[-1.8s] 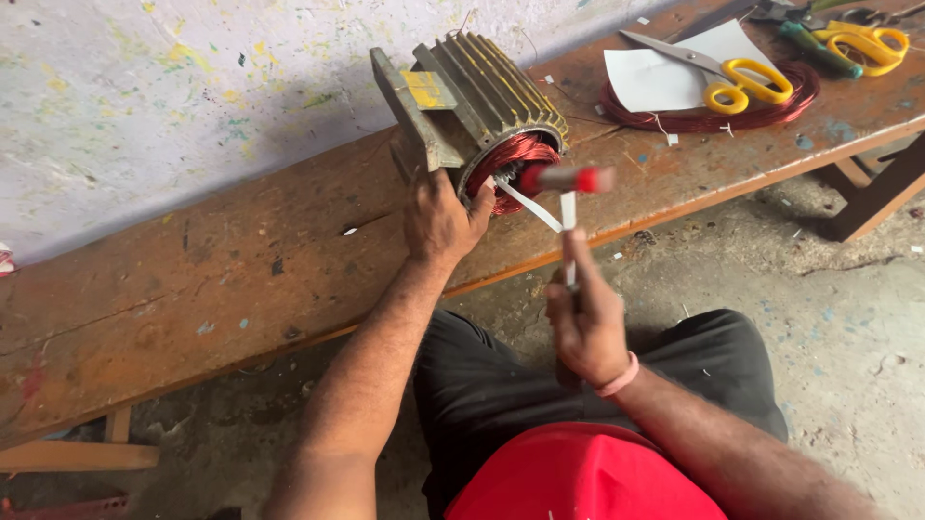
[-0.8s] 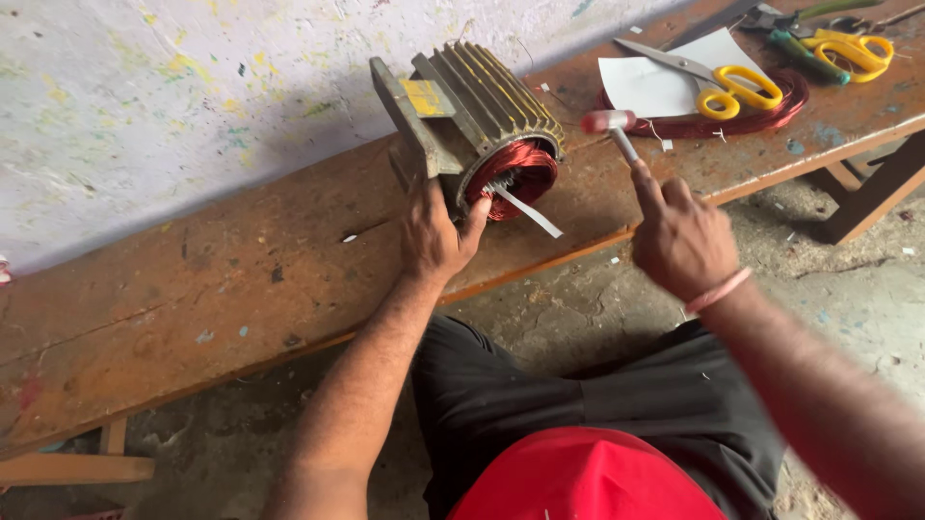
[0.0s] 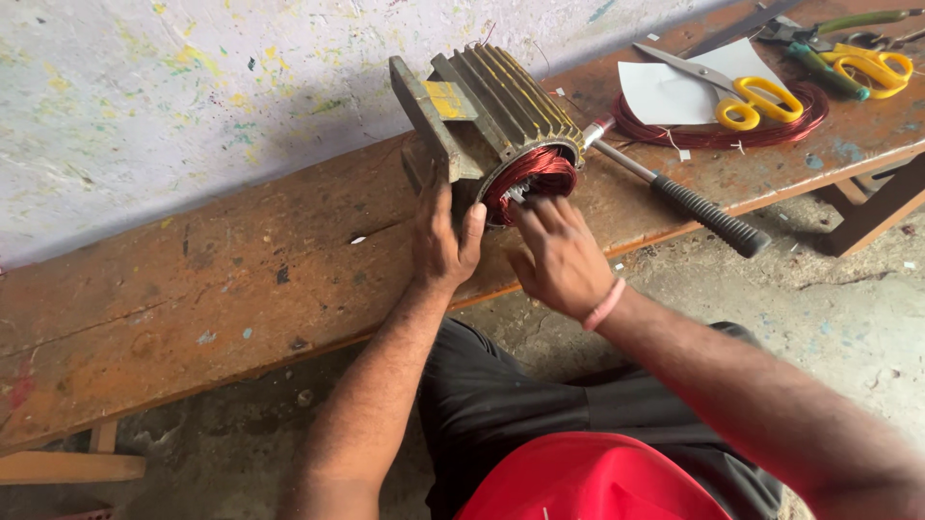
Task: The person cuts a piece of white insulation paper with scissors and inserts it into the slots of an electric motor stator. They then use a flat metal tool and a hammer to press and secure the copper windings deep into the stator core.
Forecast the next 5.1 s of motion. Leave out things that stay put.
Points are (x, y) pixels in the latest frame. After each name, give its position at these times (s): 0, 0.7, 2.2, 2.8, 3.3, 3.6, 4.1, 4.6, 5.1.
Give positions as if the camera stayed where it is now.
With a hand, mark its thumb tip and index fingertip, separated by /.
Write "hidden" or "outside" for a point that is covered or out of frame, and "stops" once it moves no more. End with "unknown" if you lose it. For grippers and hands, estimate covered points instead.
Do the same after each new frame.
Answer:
finned motor stator with copper windings: (491, 131) (493, 131) (494, 136) (488, 132) (488, 133) (495, 133) (500, 142) (501, 148) (498, 141)
left hand: (481, 206)/(445, 156) (471, 200)/(445, 158) (475, 201)/(449, 156) (472, 200)/(445, 156) (470, 204)/(443, 164) (388, 112)/(400, 117) (442, 86)/(462, 95) (447, 96)/(458, 82) (430, 79)/(455, 93)
right hand: (512, 250)/(515, 207) (508, 225)/(503, 193) (506, 220)/(509, 200) (524, 246)/(513, 194) (519, 244)/(513, 199) (538, 194)/(537, 193) (532, 216)/(534, 215) (528, 212)/(529, 211) (506, 235)/(513, 198)

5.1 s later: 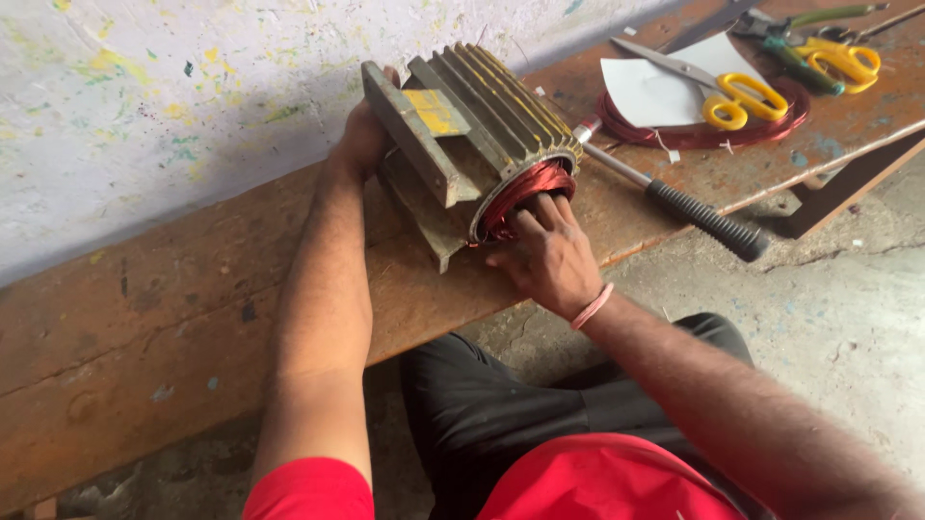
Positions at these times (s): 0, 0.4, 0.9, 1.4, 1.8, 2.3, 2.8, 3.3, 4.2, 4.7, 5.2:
left hand: (388, 76)/(414, 89) (389, 76)/(421, 97) (389, 74)/(422, 100) (385, 68)/(422, 98) (385, 76)/(403, 83) (390, 74)/(420, 94) (389, 77)/(423, 100) (389, 73)/(411, 86) (392, 78)/(411, 88) (391, 80)/(419, 96) (371, 70)/(395, 81)
right hand: (500, 255)/(506, 214) (485, 254)/(502, 219) (519, 212)/(519, 208) (513, 219)/(516, 220) (510, 254)/(512, 226) (489, 251)/(508, 218) (511, 214)/(510, 217) (510, 220)/(511, 215) (499, 254)/(517, 220) (514, 220)/(511, 216) (506, 219)/(508, 217)

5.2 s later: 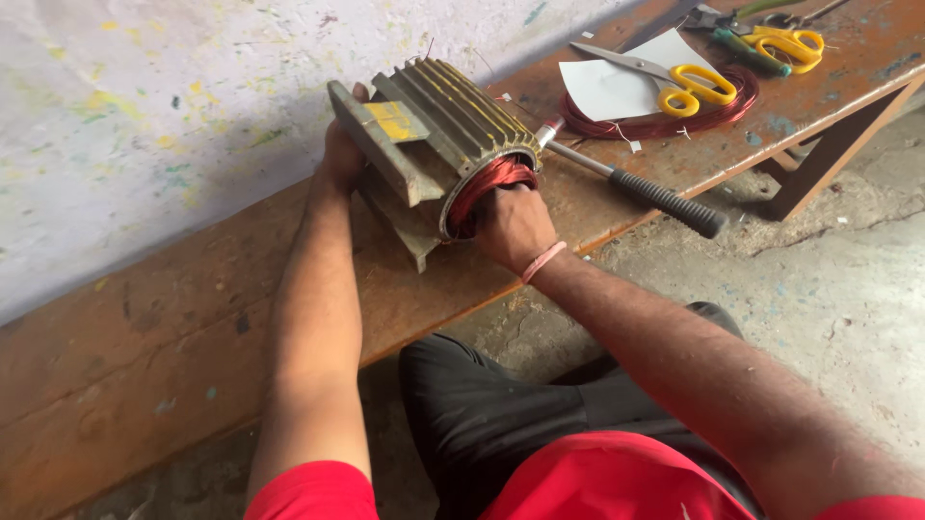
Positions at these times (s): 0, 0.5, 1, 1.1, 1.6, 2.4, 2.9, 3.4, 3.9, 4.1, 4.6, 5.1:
finned motor stator with copper windings: (439, 153) (452, 145) (451, 144) (450, 140) (382, 166) (387, 148) (392, 180) (416, 135) stops
left hand: (354, 90)/(378, 99) (429, 148)/(345, 104) (424, 155)/(367, 96) (425, 153)/(369, 97) (312, 195)/(302, 143) (444, 174)/(359, 157) (282, 183)/(293, 184) (305, 98)/(308, 121) (429, 240)/(423, 226) (485, 252)/(430, 200) (472, 241)/(439, 187) (485, 242)/(477, 221)
right hand: (483, 213)/(485, 212) (567, 189)/(570, 161) (553, 176)/(544, 149) (552, 164)/(541, 130) (476, 249)/(473, 200) (439, 102)/(433, 103) (450, 268)/(464, 219) (468, 269)/(467, 219) (537, 180)/(537, 151) (481, 227)/(457, 190) (472, 225)/(450, 185) (472, 222)/(450, 198)

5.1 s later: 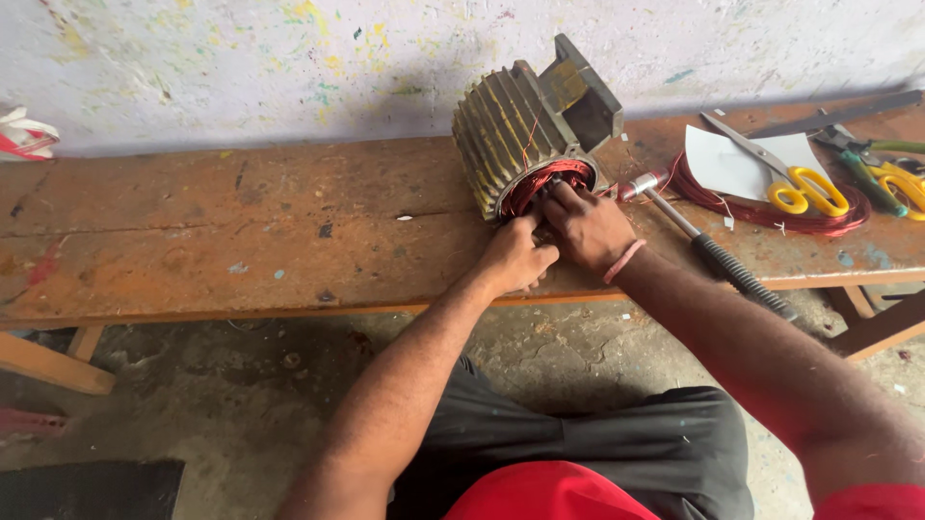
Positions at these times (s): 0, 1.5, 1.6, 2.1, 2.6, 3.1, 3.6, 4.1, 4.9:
long flat dark metal blade: (838, 116) (850, 119) (834, 120) (779, 197) (688, 327) (630, 367) (667, 386) (629, 324) (565, 281)
left hand: (554, 249)/(553, 231) (560, 258)/(532, 197) (560, 258)/(530, 198) (563, 252)/(531, 193) (569, 245)/(559, 215) (570, 242)/(569, 234) (536, 228)/(548, 248) (582, 257)/(554, 215) (561, 210)/(542, 186)
right hand: (549, 230)/(541, 201) (822, 144)/(799, 121) (827, 151)/(798, 123) (855, 116)/(854, 90) (676, 305)/(663, 271) (652, 342)/(639, 309) (624, 363)/(633, 336) (622, 309)/(623, 290) (563, 275)/(564, 244)

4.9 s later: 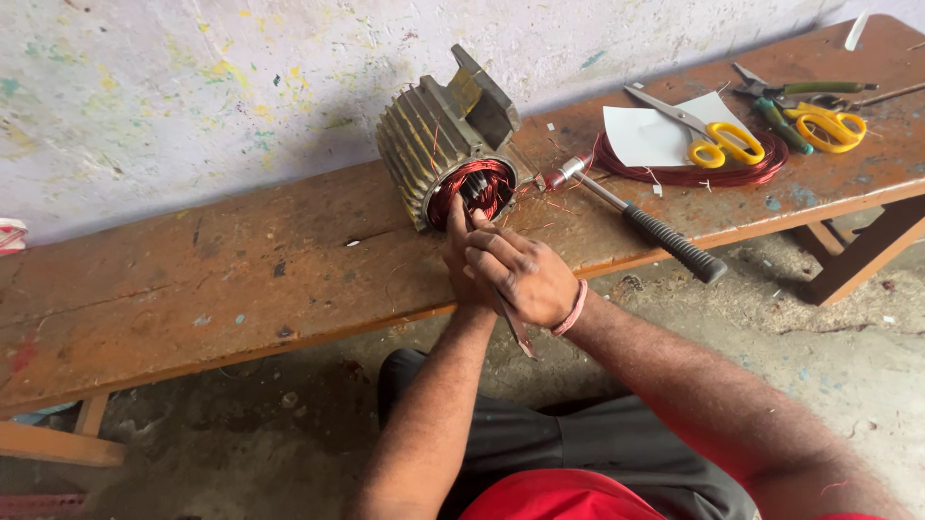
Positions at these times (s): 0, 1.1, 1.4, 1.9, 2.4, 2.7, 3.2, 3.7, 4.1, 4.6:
long flat dark metal blade: (496, 282) (499, 274) (509, 302) (524, 318) (542, 243) (547, 230) (544, 287) (517, 328) (507, 295) (504, 280)
left hand: (480, 216)/(460, 196) (483, 206)/(458, 190) (492, 227)/(473, 205) (507, 239)/(485, 216) (510, 209)/(479, 185) (511, 198)/(485, 186) (505, 229)/(486, 210) (500, 242)/(482, 219) (496, 221)/(461, 198) (490, 214)/(461, 196)
right hand: (477, 279)/(470, 250) (455, 270)/(482, 271) (470, 298)/(507, 303) (476, 324)/(515, 321) (510, 228)/(510, 243) (517, 195)/(513, 220) (513, 257)/(508, 270) (465, 328)/(487, 314) (466, 293)/(477, 278) (470, 267)/(476, 260)

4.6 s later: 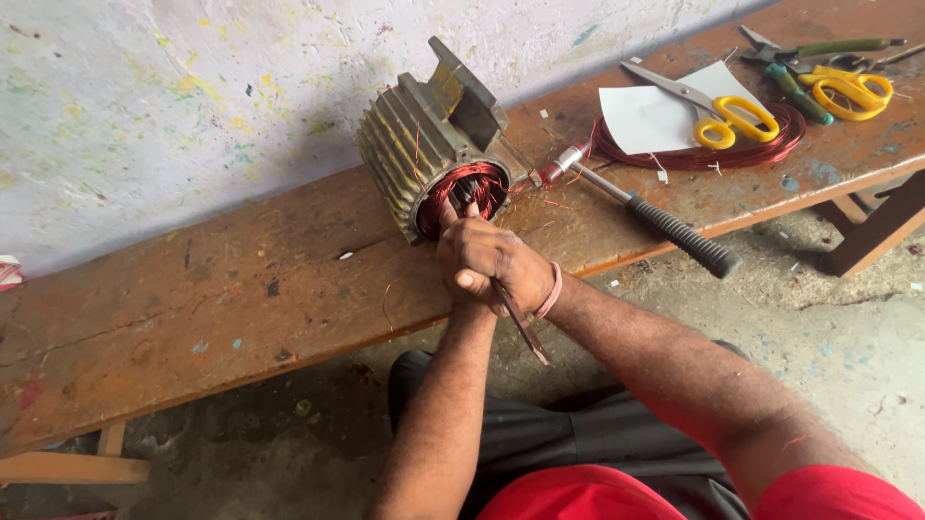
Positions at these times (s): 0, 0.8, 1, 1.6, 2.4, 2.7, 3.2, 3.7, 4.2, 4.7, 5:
long flat dark metal blade: (499, 286) (493, 288) (488, 285) (500, 280) (511, 306) (515, 332) (505, 307) (491, 310) (502, 343) (514, 321) (543, 287)
left hand: (481, 215)/(450, 197) (472, 216)/(449, 199) (472, 217)/(449, 197) (464, 216)/(461, 189) (482, 221)/(466, 201) (491, 238)/(468, 215) (487, 216)/(460, 192) (477, 221)/(460, 194) (488, 234)/(462, 205) (495, 216)/(466, 192) (483, 206)/(472, 196)
right hand: (458, 282)/(466, 272) (454, 280)/(455, 265) (453, 282)/(453, 265) (459, 271)/(468, 268) (469, 273)/(478, 279) (465, 315)/(491, 321) (463, 300)/(474, 298) (452, 273)/(474, 282) (457, 316)/(477, 323) (468, 301)/(489, 302) (502, 247)/(501, 266)

